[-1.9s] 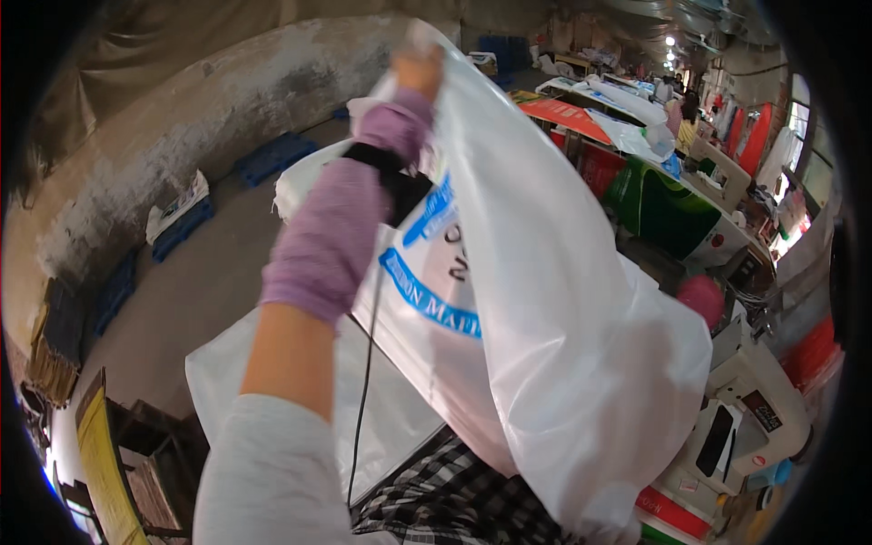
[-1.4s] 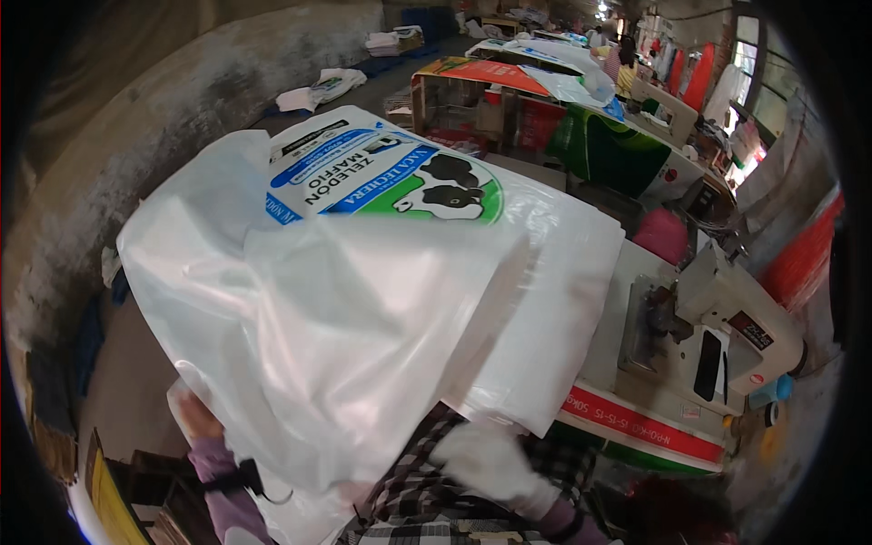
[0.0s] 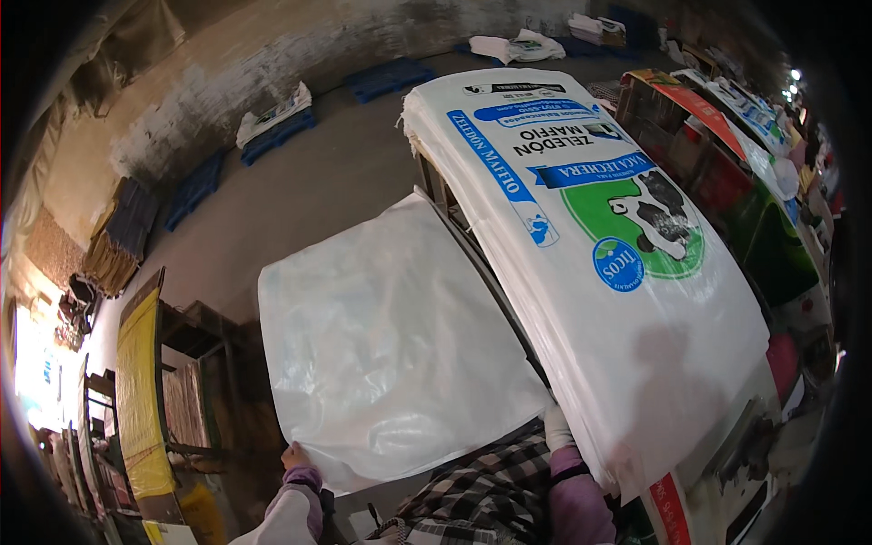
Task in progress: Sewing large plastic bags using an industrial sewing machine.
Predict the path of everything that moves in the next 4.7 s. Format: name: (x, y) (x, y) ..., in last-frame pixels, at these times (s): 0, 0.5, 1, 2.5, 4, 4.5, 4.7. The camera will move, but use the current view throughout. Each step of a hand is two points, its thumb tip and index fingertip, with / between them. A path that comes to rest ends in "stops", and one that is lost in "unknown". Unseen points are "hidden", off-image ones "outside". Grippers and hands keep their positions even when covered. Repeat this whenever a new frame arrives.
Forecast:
white woven plastic bag with cow print: (392, 347) (632, 431) stops
white woven plastic bag with cow print: (620, 245) (620, 245) (620, 245) (607, 282) (639, 381) (632, 385) (661, 355)
left hand: (304, 440)/(308, 446) (387, 463)/(380, 427) (477, 440)/(497, 431) (513, 447)/(513, 435) (765, 390)/(767, 401) (740, 444)/(742, 445) (668, 476)/(677, 475)
right hand: (559, 397)/(562, 399) (556, 401)/(559, 395) (551, 483)/(557, 468) (670, 420)/(668, 418) outside outside outside

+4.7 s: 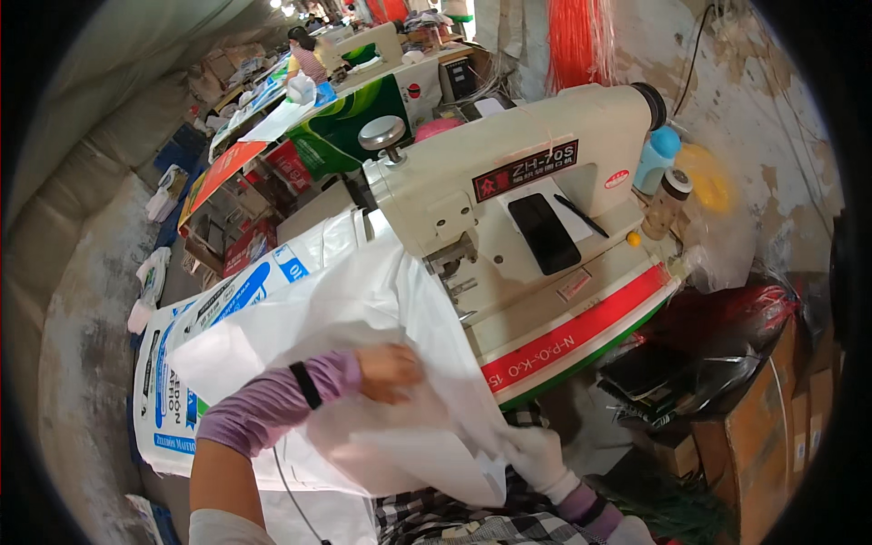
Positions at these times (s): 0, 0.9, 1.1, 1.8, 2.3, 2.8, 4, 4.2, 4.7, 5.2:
white woven plastic bag with cow print: (347, 354) (295, 416) (311, 404) (312, 368) (328, 355) (308, 459) (286, 346) (278, 373) (319, 392) (143, 508)
left hand: (408, 405)/(415, 389) outside outside (445, 499)/(442, 491) (425, 418)/(443, 419) outside (331, 458)/(332, 444) (226, 295)/(196, 278) (191, 291)/(183, 281) (119, 514)/(122, 488)
right hand: (507, 441)/(501, 428) (425, 411)/(415, 394) (430, 431)/(419, 420) (462, 361)/(455, 324) (467, 417)/(472, 378) (432, 510)/(417, 495) (434, 464)/(440, 455) (411, 510)/(404, 494) (487, 510)/(478, 475) (383, 540)/(374, 525)

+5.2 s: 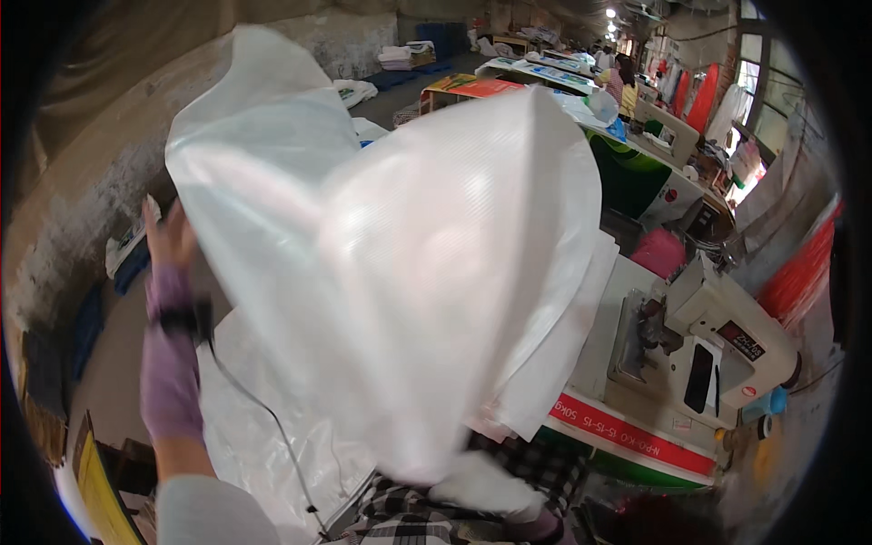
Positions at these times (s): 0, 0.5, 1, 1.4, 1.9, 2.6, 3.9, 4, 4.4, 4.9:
white woven plastic bag with cow print: (395, 259) (287, 341) (195, 386) (232, 391) (242, 390) (335, 387) stops
white woven plastic bag with cow print: (565, 341) (565, 341) (565, 341) (565, 341) (565, 341) (565, 341) (490, 256) (487, 254) (484, 279) (472, 279)
left hand: (159, 198)/(193, 185) (158, 381)/(155, 373) (186, 477)/(181, 476) (272, 536)/(276, 541) (261, 533)/(264, 537) (307, 522)/(307, 506) (468, 306)/(466, 310) (462, 316)/(457, 315) (364, 423)/(356, 414) (304, 436)/(308, 429)
right hand: (453, 479)/(454, 460) (432, 355)/(430, 303) (394, 389)/(392, 385) (436, 391)/(440, 387) (441, 400)/(437, 384) (420, 401)/(426, 390) (464, 381)/(475, 371) (457, 376)/(462, 368) (482, 383)/(472, 383) (597, 315)/(609, 298)

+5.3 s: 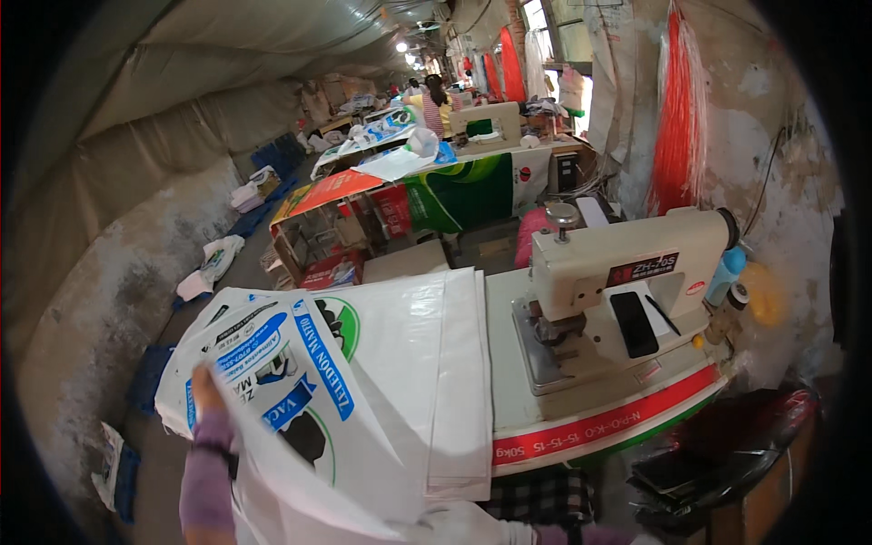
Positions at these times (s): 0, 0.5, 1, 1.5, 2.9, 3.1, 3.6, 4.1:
white woven plastic bag with cow print: (293, 429) (445, 427) (444, 424) (435, 409) (418, 393) (436, 379) (424, 375) (463, 375)
left hand: (213, 371)/(219, 363) (515, 321)/(527, 320) (517, 331)/(530, 334) (501, 436)/(508, 423) outside (503, 482)/(493, 471) (550, 524)/(556, 513) (467, 478)/(487, 469)
right hand: (436, 537)/(422, 521) outside/(605, 529) (587, 538)/(582, 531) (568, 516)/(563, 503) (530, 494)/(544, 460) (550, 506)/(565, 469) (539, 393)/(542, 389) (574, 443)/(580, 417)

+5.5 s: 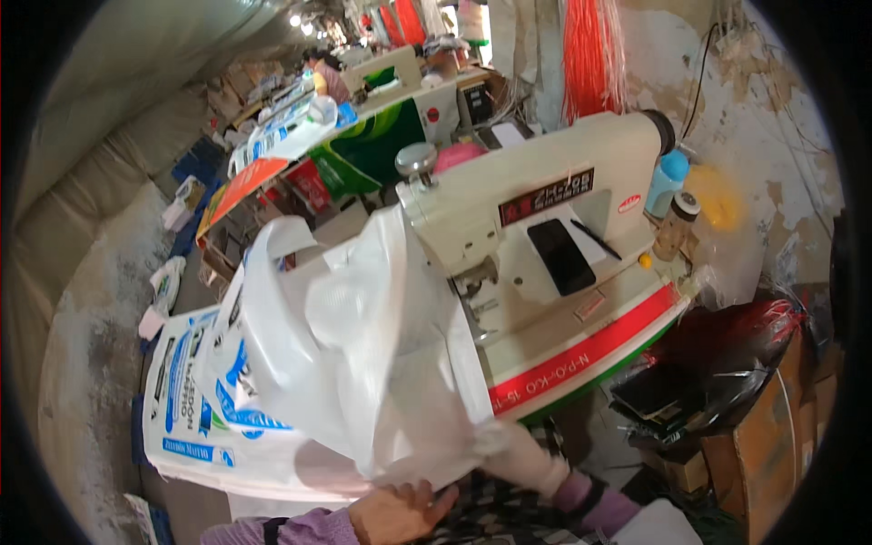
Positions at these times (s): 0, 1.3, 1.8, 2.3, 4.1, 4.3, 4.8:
white woven plastic bag with cow print: (354, 347) (140, 512) (225, 474) outside (229, 539) stops
left hand: (431, 517)/(443, 487) (111, 508)/(111, 480) outside unknown
right hand: (480, 456)/(475, 452) (411, 491)/(402, 470) (358, 381)/(324, 355) (324, 504)/(312, 498) (367, 396)/(364, 388) (369, 441)/(364, 433) (392, 539)/(391, 534)

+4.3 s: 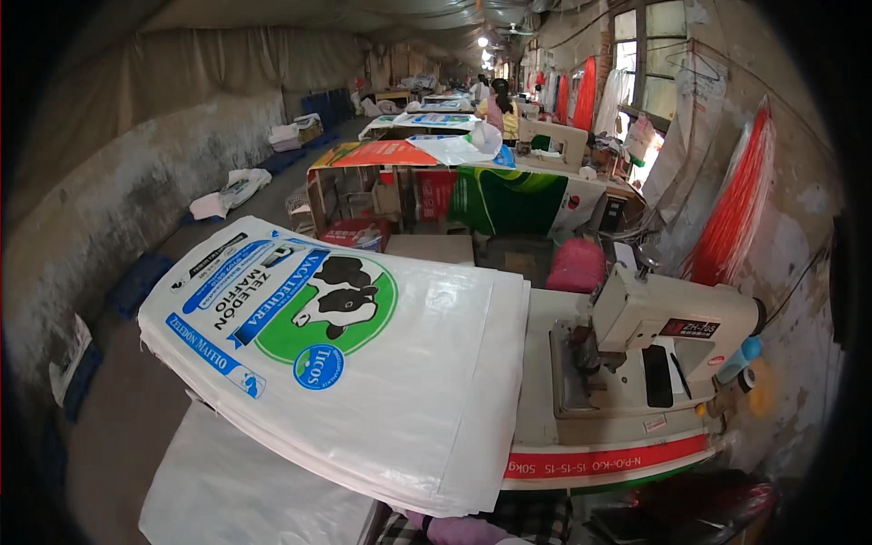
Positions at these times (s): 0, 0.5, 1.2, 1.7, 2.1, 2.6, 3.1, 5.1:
white woven plastic bag with cow print: (354, 334) (354, 334) (347, 334) (348, 337) (335, 374) (333, 383) (295, 349) (289, 349)
left hand: outside (416, 462)/(410, 444) (405, 413)/(405, 414) (396, 463)/(390, 452) outside outside (277, 274)/(284, 266) (395, 307)/(389, 308)
right hand: (406, 450)/(403, 440) outside (450, 438)/(457, 421) (387, 508)/(383, 502) (470, 408)/(467, 397) (532, 359)/(537, 332) (455, 513)/(445, 501) (510, 495)/(504, 489)

